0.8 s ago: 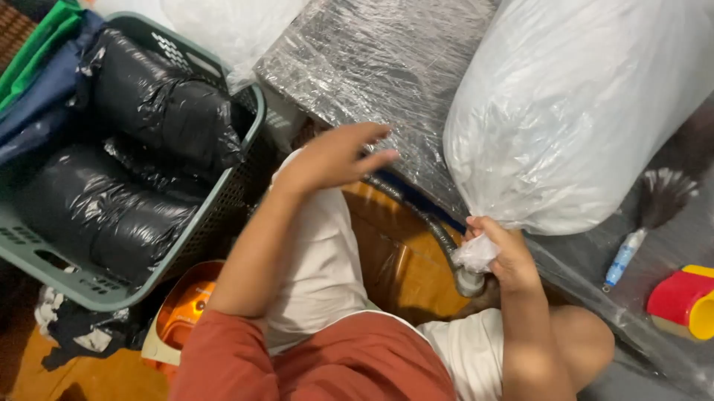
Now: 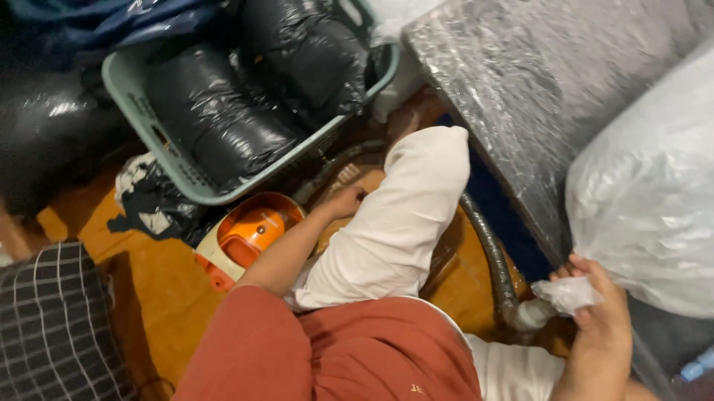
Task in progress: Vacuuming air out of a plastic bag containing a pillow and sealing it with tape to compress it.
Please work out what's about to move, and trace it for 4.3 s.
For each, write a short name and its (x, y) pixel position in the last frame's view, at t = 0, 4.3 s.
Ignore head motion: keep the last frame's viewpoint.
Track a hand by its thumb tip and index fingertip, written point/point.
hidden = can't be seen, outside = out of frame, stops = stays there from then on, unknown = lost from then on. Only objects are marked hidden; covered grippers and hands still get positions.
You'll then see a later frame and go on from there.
white pillow in clear plastic bag: (653, 195) outside
ribbed vacuum hose: (493, 256) (584, 212)
left hand: (364, 204)/(364, 198) (340, 116)/(324, 136)
right hand: (580, 260)/(577, 262) (605, 263)/(602, 263)

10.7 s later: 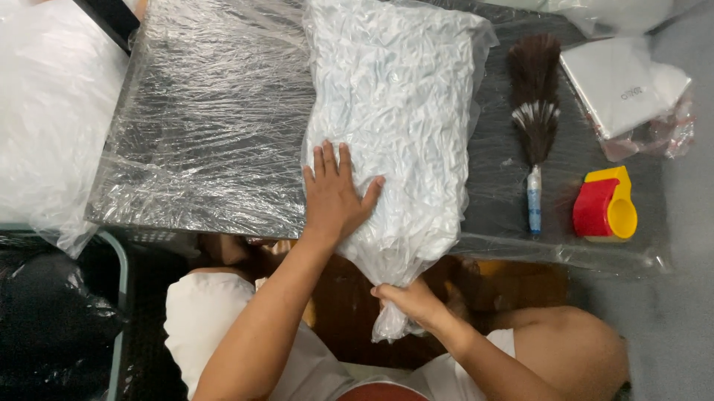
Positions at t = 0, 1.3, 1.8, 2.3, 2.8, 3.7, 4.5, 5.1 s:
ribbed vacuum hose: hidden hidden hidden hidden hidden (310, 250) (269, 246) hidden
left hand: (380, 181)/(339, 146) (309, 101)/(313, 129) (300, 77)/(305, 98) (284, 58)/(288, 59) (475, 171)/(473, 162) (466, 152)/(458, 152) (409, 204)/(368, 150) (406, 199)/(366, 148)
right hand: (380, 291)/(379, 292) (385, 294)/(383, 292) (378, 288)/(378, 290) (369, 294)/(366, 293) (361, 291)/(371, 267) (369, 283)/(374, 270) (366, 290)/(371, 274) (366, 290)/(370, 286)

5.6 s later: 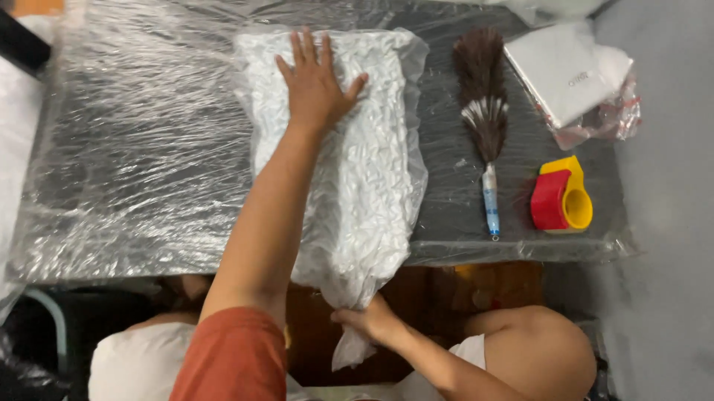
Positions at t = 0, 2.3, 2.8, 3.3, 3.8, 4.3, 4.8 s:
right hand: (341, 319)/(336, 297) (337, 336)/(335, 310) (335, 322)/(329, 297) (331, 321)/(341, 295) (338, 316)/(345, 306) stops

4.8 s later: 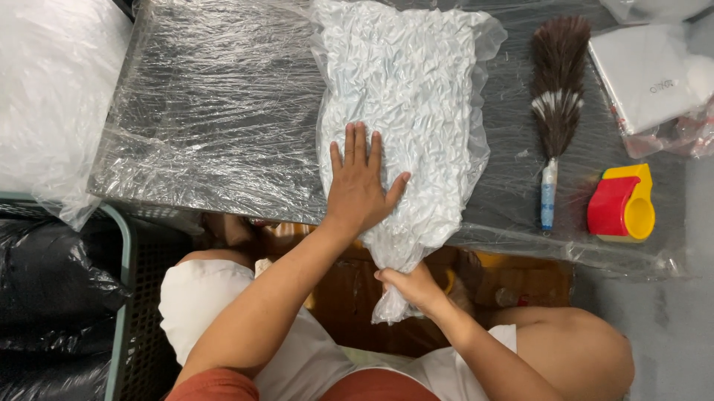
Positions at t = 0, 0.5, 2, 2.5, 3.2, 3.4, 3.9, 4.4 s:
right hand: (379, 275)/(384, 271) (379, 275)/(383, 272) (380, 273)/(383, 271) (381, 273)/(385, 269) (374, 272)/(382, 260) (375, 272)/(381, 264) (377, 269)/(383, 262) (384, 262)/(385, 252)

